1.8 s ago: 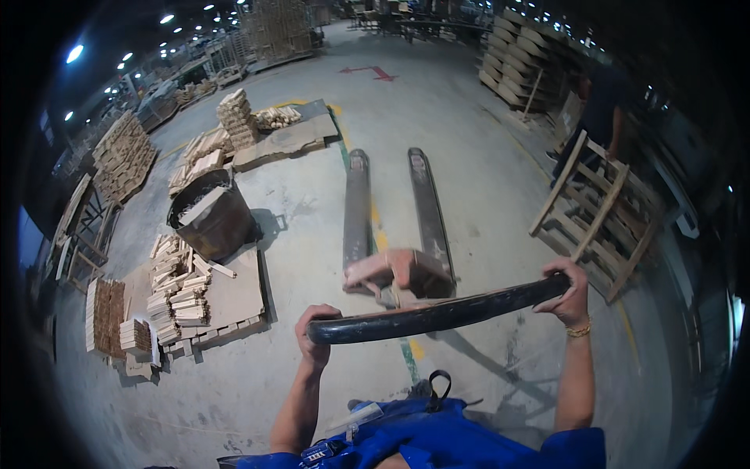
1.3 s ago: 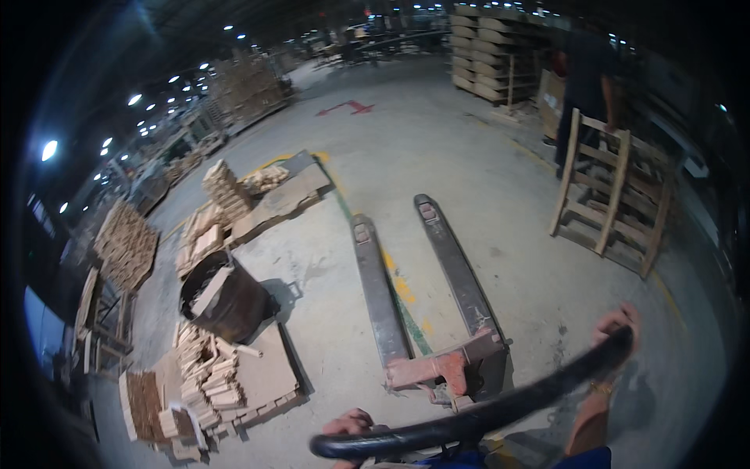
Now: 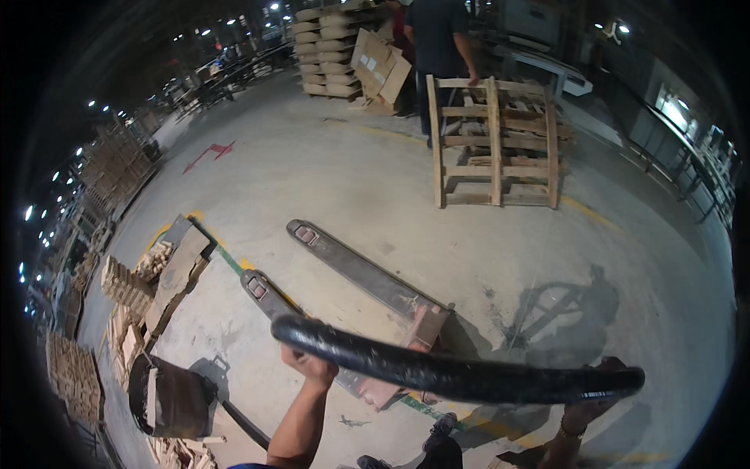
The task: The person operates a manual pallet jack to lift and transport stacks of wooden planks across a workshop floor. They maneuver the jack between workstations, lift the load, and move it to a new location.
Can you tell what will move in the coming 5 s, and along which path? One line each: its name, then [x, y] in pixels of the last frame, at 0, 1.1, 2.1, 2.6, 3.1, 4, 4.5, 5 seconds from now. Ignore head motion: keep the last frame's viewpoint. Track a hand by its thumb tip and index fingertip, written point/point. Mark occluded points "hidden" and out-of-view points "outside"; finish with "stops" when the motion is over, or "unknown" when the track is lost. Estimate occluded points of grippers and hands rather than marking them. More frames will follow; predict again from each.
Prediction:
red manual pallet jack with black handle: [407, 346] [389, 169] [332, 129] [318, 117] [318, 105] [283, 106] [266, 119] [252, 107]
left hand: [318, 335]/[313, 326] [341, 122]/[337, 124] [294, 92]/[289, 95] [286, 83]/[283, 84] [285, 80]/[281, 78] [271, 75]/[268, 74] [253, 81]/[251, 80] [240, 91]/[240, 91]
right hand: [596, 371]/[608, 362] [457, 97]/[458, 96] [372, 66]/[374, 68] [353, 61]/[353, 61] [336, 56]/[338, 60] [278, 67]/[279, 68] [225, 100]/[224, 102] [203, 119]/[202, 123]

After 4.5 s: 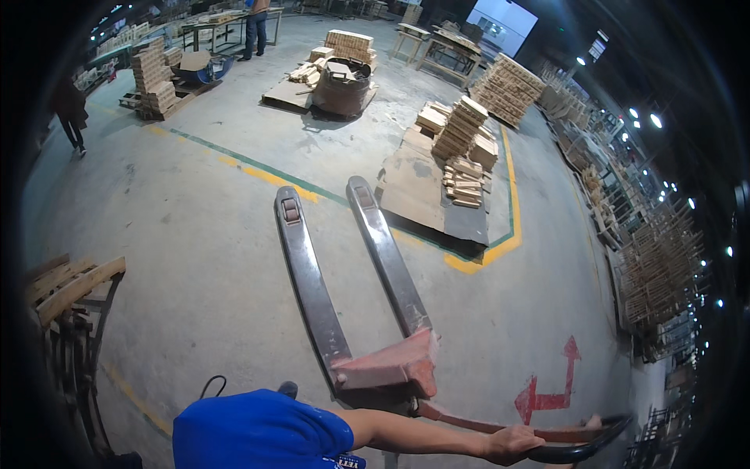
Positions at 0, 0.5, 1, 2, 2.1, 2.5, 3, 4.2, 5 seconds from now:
red manual pallet jack with black handle: [393, 366] [426, 336] [410, 262] [355, 107] [353, 97] [335, 85] [283, 68] [257, 45] [240, 32]
left hand: [533, 451]/[542, 444] [549, 379]/[547, 380] [295, 281]/[292, 278] [254, 79]/[252, 81] [255, 76]/[252, 79] [234, 68]/[230, 71] [219, 52]/[215, 55] [217, 34]/[215, 39] [220, 52]/[219, 50]
right hand: [594, 367]/[591, 366] [548, 227]/[543, 223] [477, 190]/[473, 183] [382, 71]/[380, 69] [372, 59]/[369, 57] [335, 37]/[333, 37] [308, 26]/[307, 26] [268, 34]/[269, 32] [246, 46]/[254, 45]

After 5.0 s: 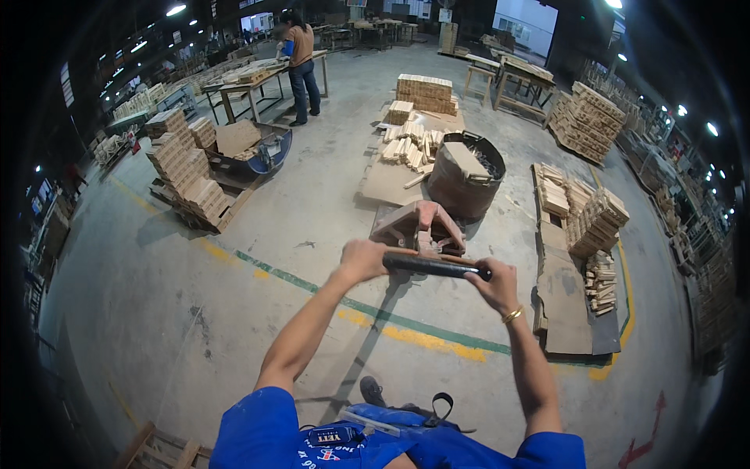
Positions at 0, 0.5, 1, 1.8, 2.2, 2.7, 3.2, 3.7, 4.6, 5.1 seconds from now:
red manual pallet jack with black handle: [422, 229] [439, 236] [448, 246] [454, 237] [455, 236] [457, 232] [449, 244] [446, 232] [471, 268] [500, 295]
pallet loaded with wooden sticks and a metal drum: [424, 174] [424, 174] [424, 174] [424, 174] [424, 174] [424, 174] [424, 174] [424, 174] [485, 217] [519, 241]
left hand: [390, 279]/[378, 267] [400, 393]/[393, 378] [399, 346]/[391, 319] [414, 286]/[396, 287] [409, 376]/[397, 370] [403, 264]/[394, 269] [397, 349]/[387, 347] [408, 292]/[391, 296] [421, 323]/[396, 342] [455, 383]/[432, 390]
right hand: [465, 286]/[478, 279] [443, 390]/[449, 377] [453, 346]/[462, 325] [481, 292]/[488, 287] [455, 367]/[458, 371] [480, 279]/[490, 270] [455, 343]/[459, 349] [465, 310]/[477, 296] [471, 323]/[473, 334] [503, 376]/[508, 379]

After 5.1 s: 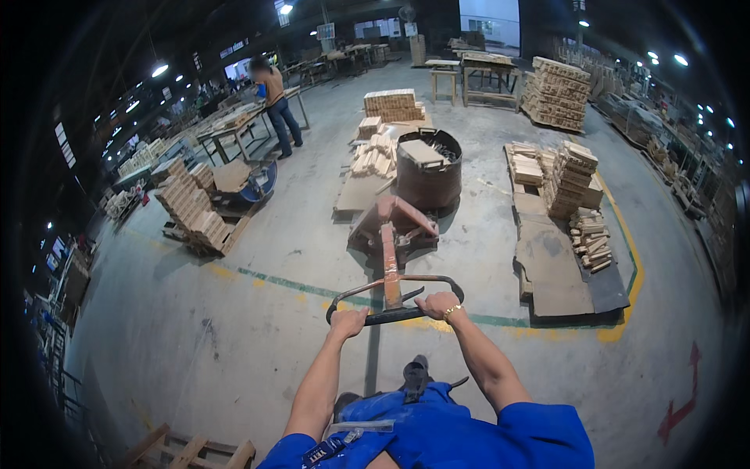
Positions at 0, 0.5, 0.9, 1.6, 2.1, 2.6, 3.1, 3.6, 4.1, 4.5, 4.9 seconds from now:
red manual pallet jack with black handle: [391, 223] [363, 278] [350, 305] [383, 346] [407, 347] [425, 338] [357, 357] [296, 325] [244, 313] [234, 298] [236, 280]
pallet loaded with wooden sticks and a metal drum: [393, 174] [318, 279] [245, 315] [381, 242] [411, 237] [444, 236] [369, 258] [339, 249] [285, 247] [244, 233] [241, 221]
left hand: [366, 308]/[354, 320] [341, 376]/[332, 384] [321, 420]/[313, 423] [221, 332]/[227, 335] outside outside outside [138, 363]/[133, 368] [129, 288]/[128, 291] [162, 235]/[162, 235] [189, 207]/[187, 202]
right hand: [415, 300]/[431, 309] [395, 375]/[415, 382] [396, 435]/[417, 428] [436, 344]/[432, 339] [397, 325]/[392, 316] [352, 265]/[351, 258] [321, 247]/[322, 238] [239, 240]/[242, 224] [204, 258]/[201, 240] [206, 259]/[205, 247] [188, 274]/[187, 262]

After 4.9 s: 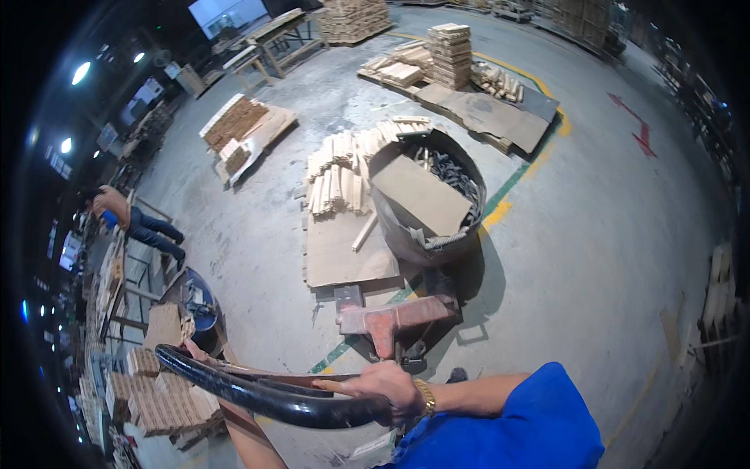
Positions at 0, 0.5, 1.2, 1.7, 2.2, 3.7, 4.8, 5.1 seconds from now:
red manual pallet jack with black handle: [393, 322] [371, 316] [447, 242] [525, 199] [568, 147] [658, 204] [613, 142] [594, 153]
pallet loaded with wooden sticks and a metal drum: [381, 205] [351, 225] [396, 160] [478, 137] [533, 108] [646, 161] [569, 89] [547, 94]
left hand: [186, 338]/[176, 335] [267, 219]/[259, 219] [441, 84]/[439, 78] [476, 58]/[472, 55] [517, 86]/[515, 102] [647, 300]/[648, 305] [673, 204]/[668, 213] [675, 257]/[666, 274]
right hand: [358, 393]/[342, 377] [390, 385]/[398, 381] [584, 196]/[596, 190] [598, 122]/[604, 116] [602, 99]/[596, 95] [675, 202]/[673, 203] [538, 105]/[534, 104] [535, 120]/[534, 119]

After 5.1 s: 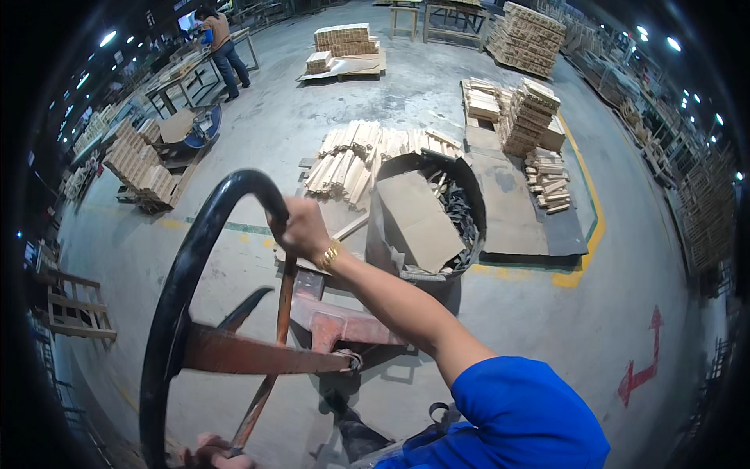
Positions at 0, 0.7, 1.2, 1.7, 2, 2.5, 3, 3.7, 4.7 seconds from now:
red manual pallet jack with black handle: [340, 326] [254, 317] [264, 324] [265, 323] [258, 314] [230, 359] [203, 453] outside [95, 436]
pallet loaded with wooden sticks and a metal drum: [381, 205] [278, 211] [299, 213] [270, 233] [261, 242] [213, 292] [172, 424] [192, 459] hidden
left hand: [199, 452]/[189, 438] [167, 239]/[169, 233] [209, 215]/[216, 207] [236, 184]/[247, 177] [239, 183]/[251, 175] [210, 275]/[217, 272] [193, 444]/[183, 436] outside outside
right hand: [278, 215]/[279, 213] [247, 399]/[250, 385] [290, 378]/[294, 373] [334, 324]/[337, 311] [359, 311]/[359, 300] [289, 357]/[301, 343] outside outside [99, 443]/[101, 445]

